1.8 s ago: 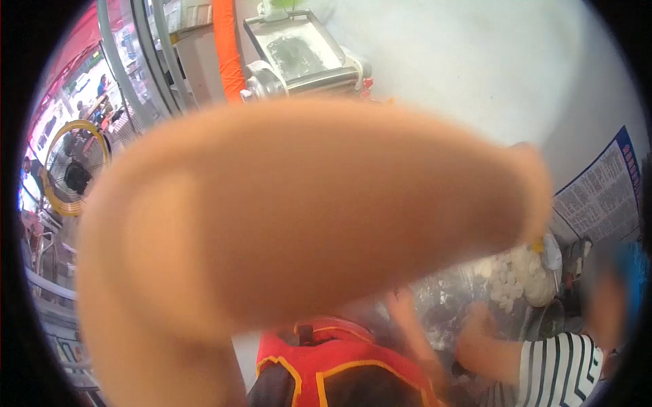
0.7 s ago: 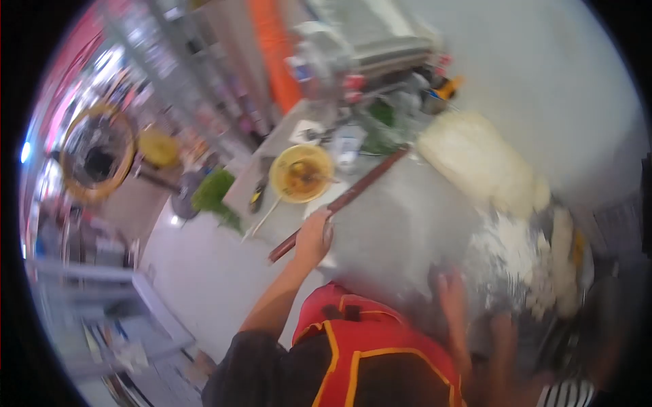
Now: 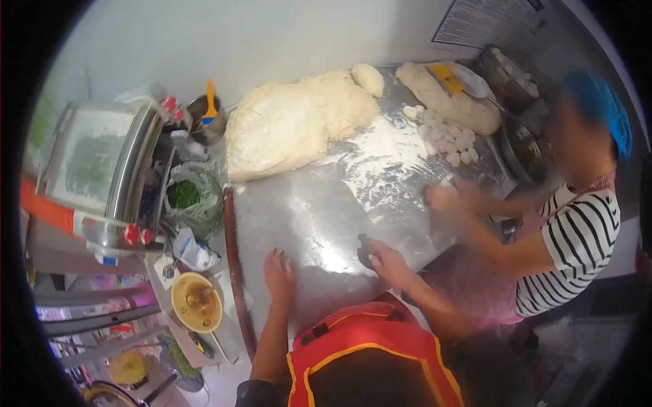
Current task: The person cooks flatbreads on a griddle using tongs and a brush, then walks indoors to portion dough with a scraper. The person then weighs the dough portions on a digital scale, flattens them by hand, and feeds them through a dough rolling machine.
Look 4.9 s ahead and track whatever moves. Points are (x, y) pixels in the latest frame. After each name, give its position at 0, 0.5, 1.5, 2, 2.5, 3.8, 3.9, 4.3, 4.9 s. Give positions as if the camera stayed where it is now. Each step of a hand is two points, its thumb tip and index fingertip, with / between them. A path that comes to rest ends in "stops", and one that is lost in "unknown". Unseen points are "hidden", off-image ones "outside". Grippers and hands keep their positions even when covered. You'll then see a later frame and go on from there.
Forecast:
long wooden rolling pin: (235, 277) (235, 277) (235, 277) (235, 277) (237, 280) (242, 289) stops
yellow dough scraper: (446, 78) (446, 78) (446, 75) (452, 32) (378, 117) (232, 142) (230, 145) (222, 158) (288, 123)
left hand: (289, 264)/(281, 252) (343, 218)/(333, 201) (358, 189)/(339, 173) (356, 190)/(338, 178) (238, 252)/(223, 250) (256, 172)/(242, 171) (256, 173)/(243, 172) (260, 178)/(247, 175) (297, 175)/(279, 158)
right hand: (373, 257)/(372, 240) (410, 145)/(414, 133) (451, 85)/(458, 84) (451, 48)/(455, 46) (395, 133)/(393, 121) (268, 140)/(255, 133) (265, 142)/(252, 136) (253, 155)/(248, 150) (322, 122)/(313, 115)

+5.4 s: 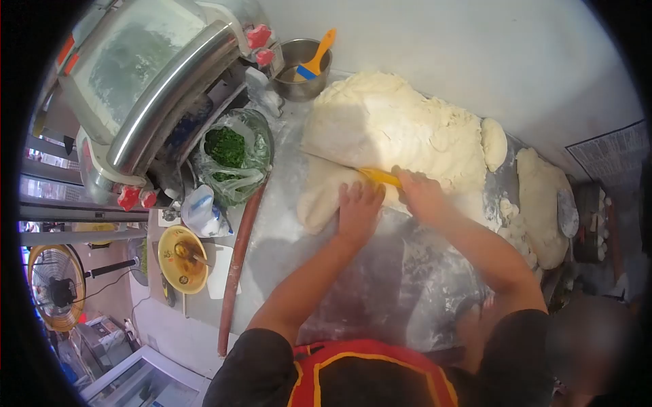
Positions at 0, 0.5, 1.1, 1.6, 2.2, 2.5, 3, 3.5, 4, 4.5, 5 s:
yellow dough scraper: (380, 177) (473, 209) (410, 224) (337, 238) (442, 290) (370, 238) (302, 147) (489, 273) (477, 322) (460, 318) (466, 324)
long strip of dough: (344, 191) (352, 199) (345, 196) (325, 194) (367, 281) (368, 288) (365, 290) (379, 276) (383, 286) (382, 272) (384, 283)
left hand: (380, 210)/(383, 188) (373, 221)/(379, 205) (378, 207)/(384, 198) (336, 220)/(336, 200) (376, 314)/(385, 297) (366, 318)/(368, 300) (339, 328)/(335, 310) (405, 290)/(412, 264) (383, 329)/(395, 307) (376, 243)/(369, 221) (379, 296)/(378, 270)
right hand: (408, 194)/(400, 172) (464, 234)/(477, 216) (412, 232)/(437, 207) (341, 218)/(353, 197) (448, 289)/(452, 266) (395, 262)/(392, 251) (325, 167)/(321, 154) (480, 293)/(490, 280) (467, 337)/(477, 327) (454, 334)/(463, 324) (460, 339)/(469, 329)

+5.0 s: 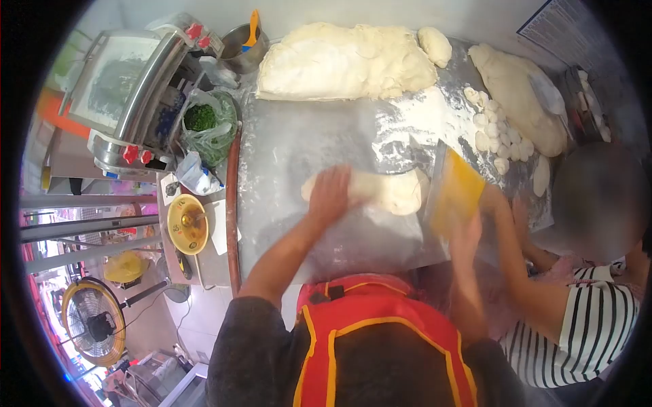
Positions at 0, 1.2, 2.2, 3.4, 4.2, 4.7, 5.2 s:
yellow dough scraper: (453, 193) (439, 186) (327, 133) (327, 133) (327, 133) (327, 133) (318, 132)
white digital kitchen scale: hidden hidden hidden (297, 315) (276, 229) (273, 186) (275, 184)
long strip of dough: (367, 189) (366, 182) (371, 189) (371, 189) (378, 200) (355, 194) (355, 194)
left hand: (359, 197)/(348, 169) (360, 196)/(350, 169) (287, 312)/(279, 308) (302, 340)/(299, 334) (274, 284)/(275, 264) (290, 220)/(288, 215) (287, 231)/(276, 219)
right hand: (455, 213)/(461, 201) (442, 203)/(449, 188) (324, 270)/(315, 255) (325, 276)/(313, 261) (354, 216)/(352, 194) (344, 160)/(338, 136) (333, 135)/(319, 120)

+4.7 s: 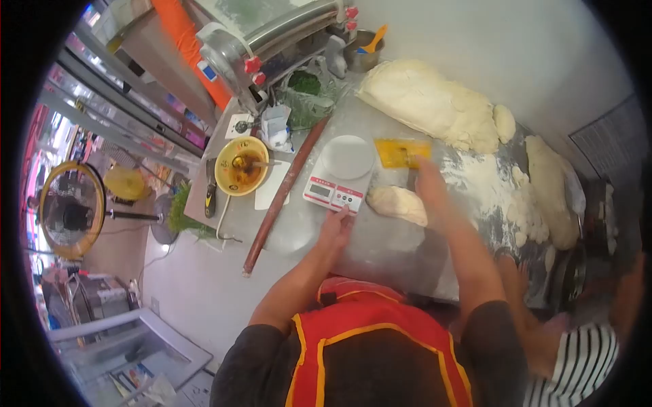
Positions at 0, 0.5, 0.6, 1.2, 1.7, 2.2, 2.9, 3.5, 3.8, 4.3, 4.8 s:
yellow dough scraper: (403, 153) (396, 149) (392, 147) (429, 241) (403, 216) (399, 193) (406, 203) (402, 198) (398, 197) (354, 165) (341, 163)
small dough portion: hidden hidden hidden hidden hidden (383, 191) (344, 160) (339, 154) (339, 154) (348, 149) (352, 150)
left hand: (346, 207)/(344, 203) (343, 214)/(338, 199) (343, 212)/(341, 196) (361, 227)/(362, 203) (388, 213)/(392, 185) (384, 195)/(385, 191) (352, 169)/(344, 156) (321, 196)/(317, 186) (330, 163)/(325, 144) (341, 171)/(333, 160) (336, 171)/(330, 168)
right hand: (416, 178)/(419, 157) (410, 156)/(404, 139) (413, 153)/(408, 140) (431, 248)/(442, 233) (405, 225)/(427, 193) (393, 197)/(407, 165) (399, 198)/(406, 172) (405, 203)/(423, 168) (403, 203)/(421, 168) (373, 187)/(364, 149) (357, 181)/(337, 148)

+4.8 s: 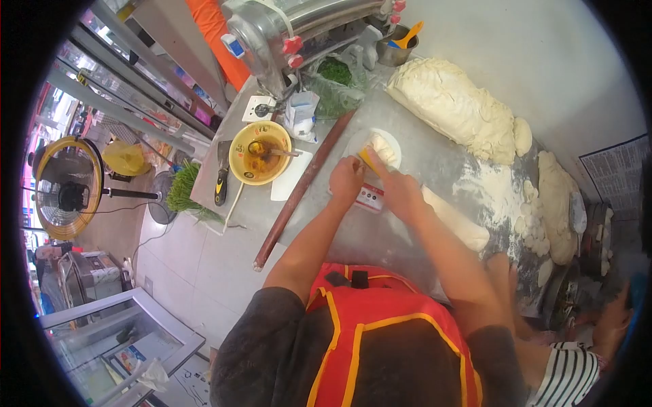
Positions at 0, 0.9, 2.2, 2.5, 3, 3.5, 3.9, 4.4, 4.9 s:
yellow dough scraper: (373, 163) (451, 241) (452, 230) (447, 215) (444, 216) (446, 221) (446, 221) (428, 219) (426, 211)
long strip of dough: (454, 218) (454, 218) (469, 224) (468, 221) (468, 231) stops
small dough portion: (379, 148) (434, 150) stops
small dough portion: hidden hidden hidden hidden (387, 149) (371, 148) stops
left hand: (362, 168)/(357, 164) (352, 154)/(353, 149) (429, 199)/(429, 183) (432, 209)/(428, 191) (385, 149)/(377, 142) (390, 176)/(382, 176) (390, 220)/(393, 223) (336, 160)/(340, 154) (372, 129)/(375, 120)
right hand: (389, 183)/(374, 149) (458, 254)/(482, 229) (450, 245)/(475, 220) (442, 230)/(464, 203) (446, 215)/(463, 191) (451, 213)/(466, 193) (450, 230)/(474, 202) (435, 228)/(455, 196) (434, 225)/(452, 189)

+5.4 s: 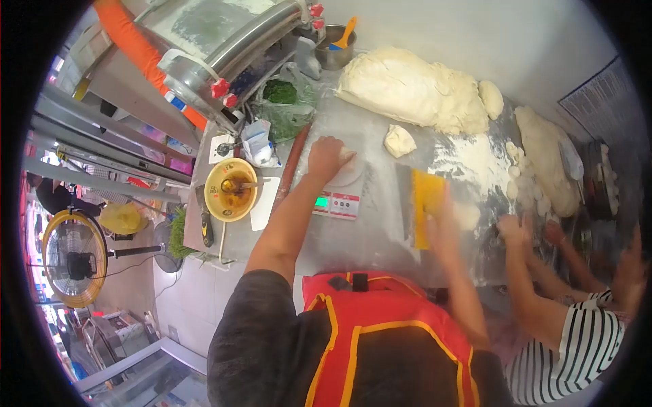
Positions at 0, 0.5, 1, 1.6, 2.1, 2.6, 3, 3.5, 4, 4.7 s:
yellow dough scraper: (426, 209) (450, 223) (436, 227) (417, 223) (413, 214) (414, 214) (436, 226) (384, 193) (422, 182) (448, 217)
small dough portion: (343, 157) (336, 160) (336, 160) (336, 160) (336, 160) (336, 160) (336, 160) (336, 160) (343, 157) (406, 174)
left hand: (351, 157)/(340, 145) (418, 192)/(420, 178) (409, 211)/(407, 205) (401, 212)/(398, 210) (343, 142)/(341, 141) (345, 138)/(338, 134) (314, 159)/(309, 150) (320, 172)/(310, 164) (348, 166)/(342, 144) (425, 222)/(426, 197)
right hand: (433, 217)/(451, 184) (453, 230)/(476, 202) (441, 237)/(460, 204) (421, 242)/(435, 208) (417, 230)/(432, 198) (419, 232)/(432, 199) (439, 234)/(461, 202) (401, 207)/(404, 168) (433, 198)/(450, 161) (453, 245)/(464, 209)

